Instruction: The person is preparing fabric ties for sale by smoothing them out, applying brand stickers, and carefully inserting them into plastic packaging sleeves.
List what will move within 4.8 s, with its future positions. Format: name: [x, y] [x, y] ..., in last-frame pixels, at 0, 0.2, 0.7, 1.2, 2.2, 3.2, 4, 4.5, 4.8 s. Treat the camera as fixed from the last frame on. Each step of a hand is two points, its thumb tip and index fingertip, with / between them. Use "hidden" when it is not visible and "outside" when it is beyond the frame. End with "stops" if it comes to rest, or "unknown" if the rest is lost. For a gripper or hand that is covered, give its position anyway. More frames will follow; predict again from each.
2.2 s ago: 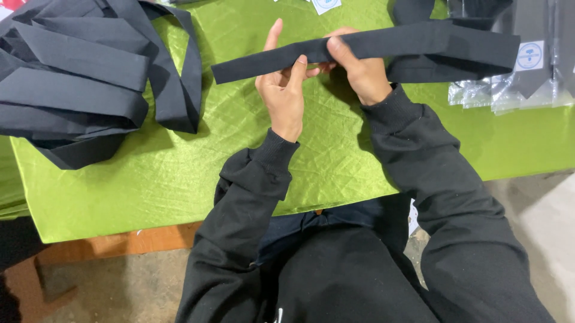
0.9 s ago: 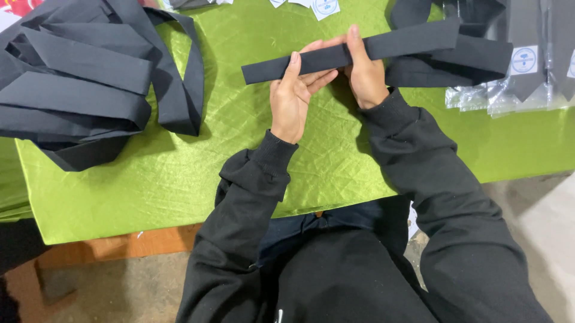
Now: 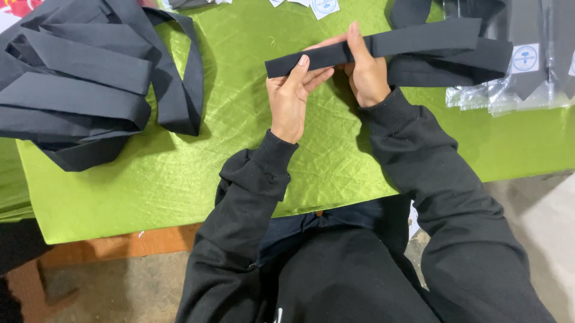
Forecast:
dark grey fabric necktie: [418, 39] [420, 41] [422, 51] [422, 58] [424, 46] [368, 36] [337, 87] [322, 85] [237, 111]
left hand: [306, 59]/[318, 54] [313, 62]/[327, 53] [301, 56]/[324, 53] [302, 59]/[329, 58] [300, 61]/[322, 56] [111, 87]/[146, 89] [325, 109]/[319, 84] [306, 104]/[308, 80] [169, 158]/[167, 121]
right hand: [342, 35]/[319, 49] [339, 35]/[317, 52] [336, 40]/[316, 52] [318, 56]/[311, 47] [348, 34]/[323, 52] outside [341, 77]/[323, 39] [318, 88]/[303, 45] [404, 28]/outside

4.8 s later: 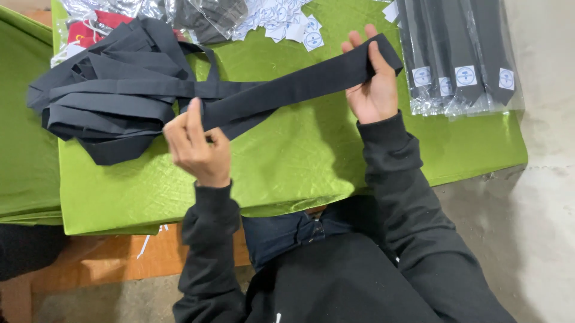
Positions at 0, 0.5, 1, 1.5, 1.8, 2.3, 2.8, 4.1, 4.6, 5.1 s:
dark grey fabric necktie: [247, 103] [202, 140] [253, 154] [245, 132] [243, 134] [249, 134] [251, 136] [263, 148] [258, 134] [263, 131]
left hand: [192, 136]/[196, 102] [62, 179]/[47, 161] [223, 147]/[250, 114] [110, 167]/[93, 154] [132, 184]/[119, 170] [130, 200]/[118, 175] [144, 201]/[108, 177] [139, 188]/[124, 179] [127, 193]/[121, 188] [130, 194]/[121, 188]
right hand: [371, 47]/[366, 30] [392, 38]/[400, 29] [273, 191]/[265, 173] [361, 98]/[352, 85] [373, 49]/[379, 49] [361, 126]/[366, 116] [390, 88]/[380, 81] [353, 80]/[354, 63] [365, 69]/[379, 55] [393, 49]/[416, 30]

